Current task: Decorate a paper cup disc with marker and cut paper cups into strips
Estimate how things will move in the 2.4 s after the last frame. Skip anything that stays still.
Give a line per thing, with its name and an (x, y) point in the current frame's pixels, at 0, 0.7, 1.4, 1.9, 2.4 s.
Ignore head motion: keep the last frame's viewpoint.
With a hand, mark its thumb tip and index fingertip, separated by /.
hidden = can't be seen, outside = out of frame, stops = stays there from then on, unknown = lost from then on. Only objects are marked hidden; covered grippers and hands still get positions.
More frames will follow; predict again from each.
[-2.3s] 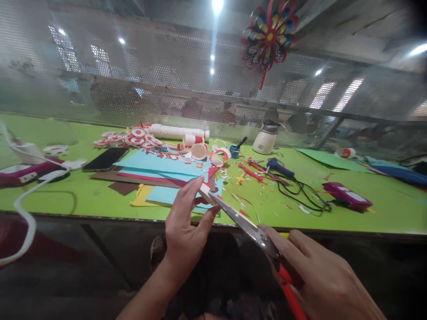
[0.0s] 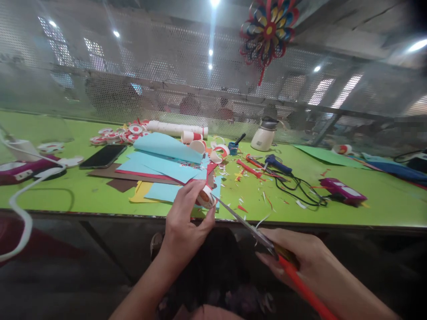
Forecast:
large scissors with red and yellow handles: (274, 250) (286, 238) (273, 244) (277, 231) (269, 258)
red and white paper cup base piece: (206, 197) (207, 199) (204, 196) (203, 200) (197, 197)
left hand: (210, 206)/(208, 183) (208, 211)/(210, 182) (210, 208)/(208, 184) (208, 209)/(206, 186) (195, 203)/(201, 181)
right hand: (264, 253)/(251, 245) (273, 246)/(261, 240) (262, 258)/(254, 256) (262, 240)/(257, 242) (263, 281)/(248, 262)

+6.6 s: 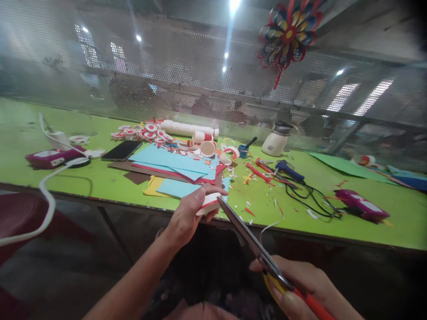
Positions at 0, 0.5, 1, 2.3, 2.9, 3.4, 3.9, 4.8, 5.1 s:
large scissors with red and yellow handles: hidden (273, 271) (275, 273) (270, 258) (273, 268) (269, 268) (263, 276) (261, 287) (266, 283)
red and white paper cup base piece: (210, 204) (212, 203) (214, 203) (199, 208) (198, 214) (201, 207) (209, 202) stops
left hand: (201, 190)/(224, 195) (203, 192)/(224, 194) (208, 196)/(224, 197) (186, 193)/(210, 200) (181, 212)/(206, 195) (188, 210)/(205, 192) (213, 218)/(215, 187) stops

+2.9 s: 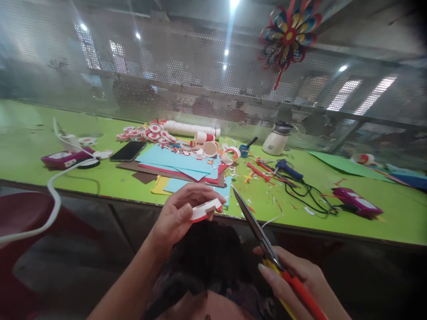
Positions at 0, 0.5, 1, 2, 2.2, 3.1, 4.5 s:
large scissors with red and yellow handles: (272, 258) (268, 258) (263, 265) (261, 275) (265, 271) (263, 267) (258, 260)
red and white paper cup base piece: (206, 210) (207, 204) (214, 199) (216, 200) (216, 201) (213, 197) (213, 197)
left hand: (192, 208)/(212, 193) (197, 206)/(211, 190) (218, 214)/(219, 186) (220, 215)/(215, 187) (220, 215)/(216, 187) (217, 211)/(215, 188) (217, 210)/(217, 186)
right hand: (260, 266)/(255, 260) (256, 264)/(249, 259) (254, 275)/(240, 258) (252, 281)/(243, 269) (257, 278)/(248, 269) (254, 273)/(245, 263) (263, 269)/(249, 239)

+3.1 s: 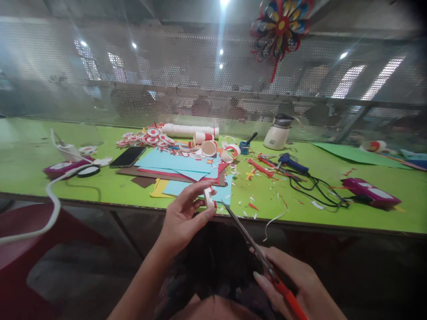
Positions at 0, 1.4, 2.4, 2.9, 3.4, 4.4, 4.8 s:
large scissors with red and yellow handles: (268, 268) (262, 261) (264, 261) stops
right hand: (259, 276)/(249, 265) (269, 271)/(252, 239) (270, 274)/(253, 240) (276, 277)/(256, 239) (278, 280)/(258, 237) (275, 273)/(258, 239) (281, 276)/(257, 242)

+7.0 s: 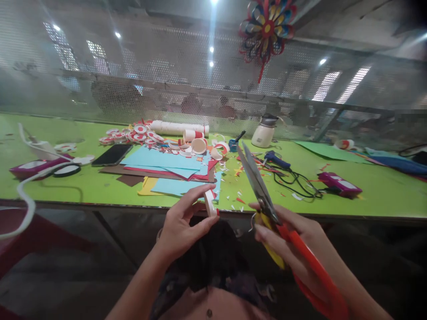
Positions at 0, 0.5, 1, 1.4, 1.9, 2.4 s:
large scissors with red and yellow handles: (270, 213) (247, 197) (243, 196) (241, 196) (237, 197) (238, 197)
red and white paper cup base piece: (210, 204) (220, 209) (216, 212) (212, 210) stops
left hand: (215, 216)/(213, 189) (224, 226)/(224, 194) (221, 226)/(222, 196) (218, 226)/(216, 195) stops
right hand: (255, 229)/(247, 210) (228, 211)/(224, 188) (225, 211)/(222, 190) (225, 209)/(222, 188) (217, 214)/(218, 189) (219, 211)/(218, 191)

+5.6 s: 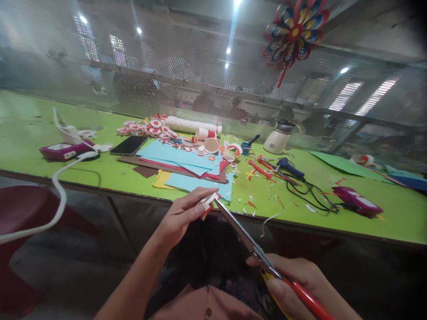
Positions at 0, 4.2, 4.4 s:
red and white paper cup base piece: (208, 204) (211, 179) (205, 169)
left hand: (206, 206)/(218, 192) (217, 188)/(207, 168) (213, 179)/(202, 157)

